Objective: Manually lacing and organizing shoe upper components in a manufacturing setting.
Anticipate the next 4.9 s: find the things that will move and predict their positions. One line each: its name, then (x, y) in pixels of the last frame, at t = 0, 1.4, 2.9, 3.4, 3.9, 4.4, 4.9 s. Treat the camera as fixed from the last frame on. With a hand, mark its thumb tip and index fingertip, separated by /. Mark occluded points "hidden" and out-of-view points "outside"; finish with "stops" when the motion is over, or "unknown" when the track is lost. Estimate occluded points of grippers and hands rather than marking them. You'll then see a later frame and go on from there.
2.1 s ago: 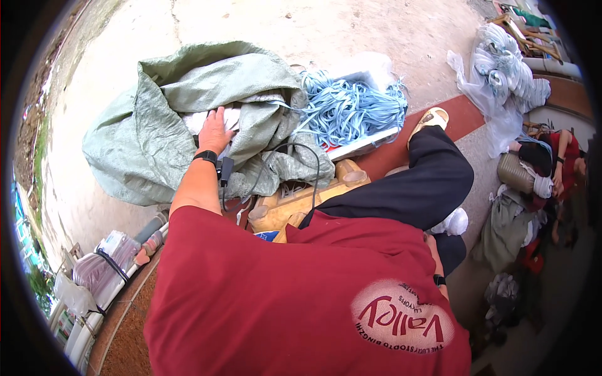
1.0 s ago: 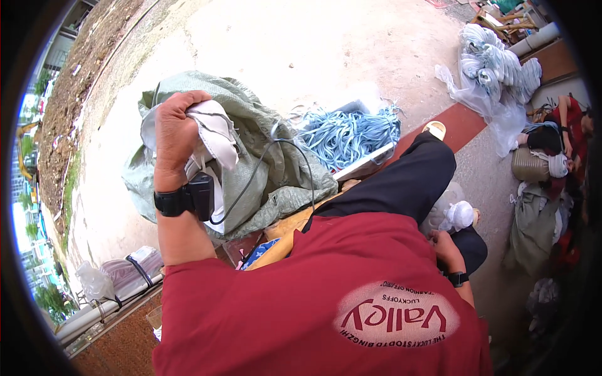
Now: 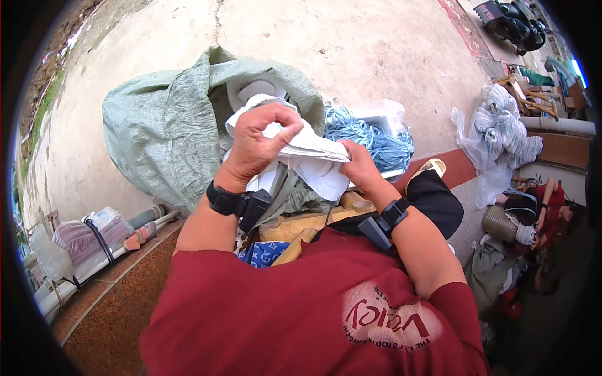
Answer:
long nested stack of white shoe uppers: (282, 143) (272, 138) (463, 192) (507, 263) (416, 260) (417, 260) (422, 260)
left hand: (281, 126)/(283, 128) (293, 213)/(288, 199) (391, 106)/(412, 118) (523, 213)/(516, 223) (433, 249)/(434, 245) (439, 248)/(440, 247) (439, 249)/(441, 246)
right hand: (339, 166)/(330, 149) (317, 132)/(314, 129) (557, 301)/(571, 263) (515, 348)/(526, 340) (383, 306)/(379, 307) (392, 286)/(395, 285) (428, 295)/(425, 302)

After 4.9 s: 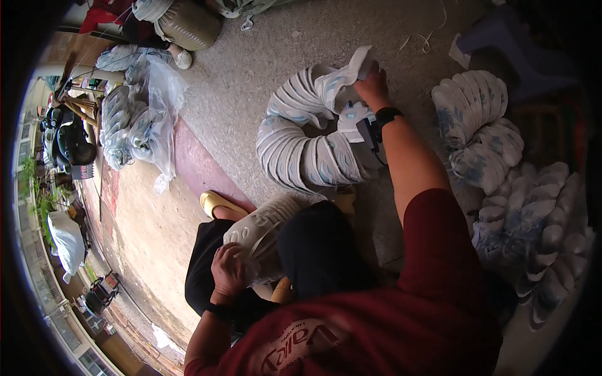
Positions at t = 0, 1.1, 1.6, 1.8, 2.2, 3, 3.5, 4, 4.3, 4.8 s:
short stack of white and blue shoe uppers: hidden hidden hidden hidden hidden hidden hidden (332, 157) (321, 158) (316, 158)
plastic jug with white cloth-wrapped top: (263, 235) (265, 228) (260, 238) (257, 239) (256, 248) (258, 241) (258, 245) (256, 243) (255, 239) (256, 238)
white tie string: hidden hidden (354, 143) (364, 152) (410, 153) (347, 148) (377, 123) stops
right hand: (353, 79)/(370, 69) (342, 126)/(350, 117) (354, 150)/(357, 150) (363, 153)/(366, 160) (465, 148)/(459, 162) (345, 141)/(342, 137) (423, 134)/(419, 139) (348, 179)/(357, 163) (330, 184)/(342, 157) (312, 183)/(310, 158)

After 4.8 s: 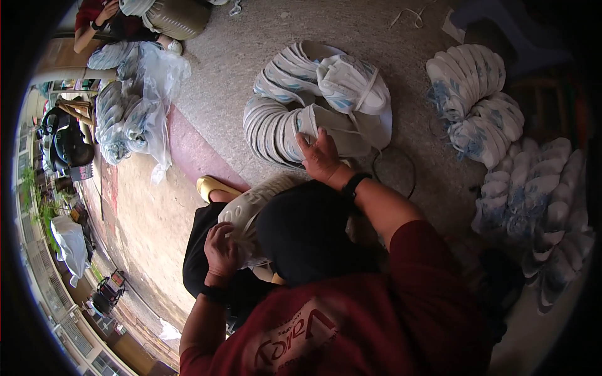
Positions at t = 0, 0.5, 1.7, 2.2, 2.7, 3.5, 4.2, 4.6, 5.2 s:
long nested stack of white shoe uppers: (303, 103) (295, 107) (312, 90) stops
short stack of white and blue shoe uppers: (309, 133) (304, 137) (435, 227) (459, 232) (459, 254) (431, 205) (402, 234) (402, 255) (346, 301)
plastic jug with white cloth-wrapped top: (248, 216) (250, 218) (246, 257) (248, 250) (238, 252) (244, 252) (247, 253) (251, 254) (232, 328)
left hand: (234, 239)/(232, 229) (237, 239)/(233, 229) (251, 223)/(240, 212) (249, 220)/(237, 207) (253, 220)/(236, 206) (262, 222)/(251, 204) (263, 234)/(249, 217) (263, 236)/(248, 220) (316, 298)/(297, 250)
right hand: (305, 159)/(302, 133) (299, 134)/(326, 104) (445, 242)/(494, 171) (472, 249)/(514, 186) (468, 278)/(515, 223) (437, 213)/(451, 163) (410, 253)/(435, 199) (407, 276)/(436, 215) (341, 312)/(337, 314)

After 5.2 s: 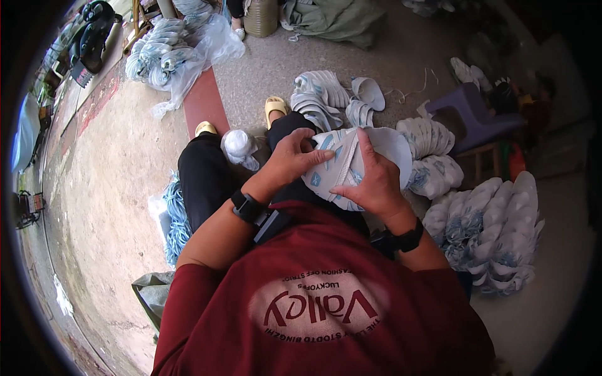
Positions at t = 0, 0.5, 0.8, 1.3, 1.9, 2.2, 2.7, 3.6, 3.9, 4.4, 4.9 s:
short stack of white and blue shoe uppers: (350, 164) (334, 174) (336, 174) (313, 166) (305, 168) (303, 167) (227, 95) (237, 141) stops
left hand: (329, 156)/(315, 136) (288, 161)/(282, 153) (294, 164)/(290, 162) (270, 158)/(273, 153) (268, 177)/(277, 159) (267, 182)/(271, 157) (225, 143)/(217, 117) (237, 153)/(225, 132) (235, 149)/(228, 136) (188, 173)/(186, 164) (201, 201)/(196, 196)
right hand: (337, 190)/(362, 128) (356, 196)/(354, 172) (357, 194)/(356, 166) (315, 192)/(316, 155) (335, 190)/(324, 154) (333, 183)/(324, 145) (251, 147)/(244, 128) (262, 152)/(248, 128) (268, 150)/(255, 122) (295, 134)/(278, 113) (312, 130)/(299, 118)

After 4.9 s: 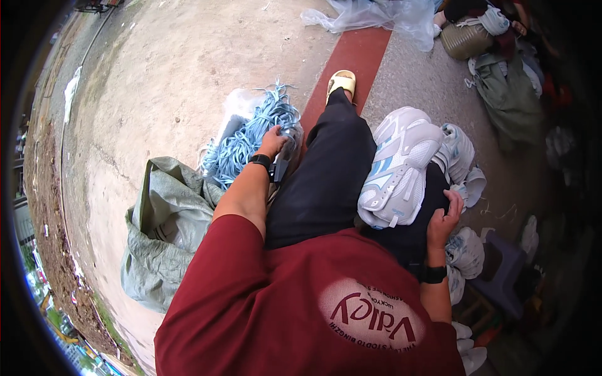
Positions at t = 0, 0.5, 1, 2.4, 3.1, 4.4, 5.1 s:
light blue shoelace: (280, 130) (242, 124) (371, 237) (402, 164) (400, 157) (385, 152) (398, 153)
left hand: (286, 138)/(283, 127) (233, 123)/(234, 119) (352, 215)/(358, 205) (388, 165)/(384, 163) (393, 159)/(391, 155) (331, 130)/(339, 120) (229, 94)/(231, 99)
right hand: (443, 211)/(446, 192) (440, 199)/(444, 181) (397, 240)/(392, 239) (411, 171)/(414, 174) (400, 162)/(405, 162) (423, 182)/(422, 172) (507, 281)/(508, 282)

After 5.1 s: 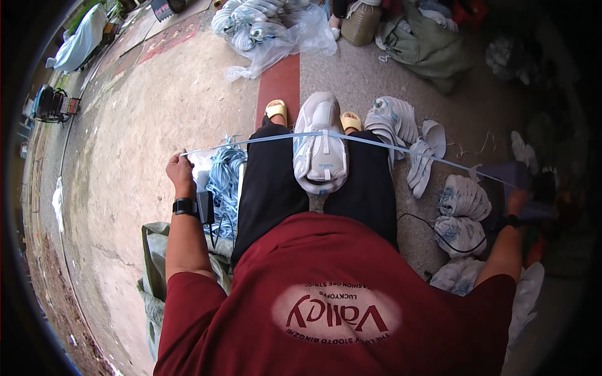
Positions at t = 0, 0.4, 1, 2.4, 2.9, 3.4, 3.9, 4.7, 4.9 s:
light blue shoelace: (322, 133) (319, 134) (316, 136) (309, 134) (304, 140) (307, 136) (309, 137) (305, 131) (305, 132)
left hand: (185, 149)/(187, 153) (114, 206)/(117, 206) (183, 212)/(183, 221) (318, 146)/(329, 135) (318, 156)/(327, 145) (319, 155)/(320, 148) (320, 159)/(325, 145) (329, 145)/(327, 139) (326, 142)/(326, 137)
right hand: (513, 190)/(516, 191) (504, 208)/(501, 210) (350, 134)/(352, 133) (336, 130)/(341, 129) (329, 128)/(334, 129) (333, 133)/(332, 129) (334, 136)/(332, 133) (334, 135)/(329, 134) (333, 136)/(328, 136)

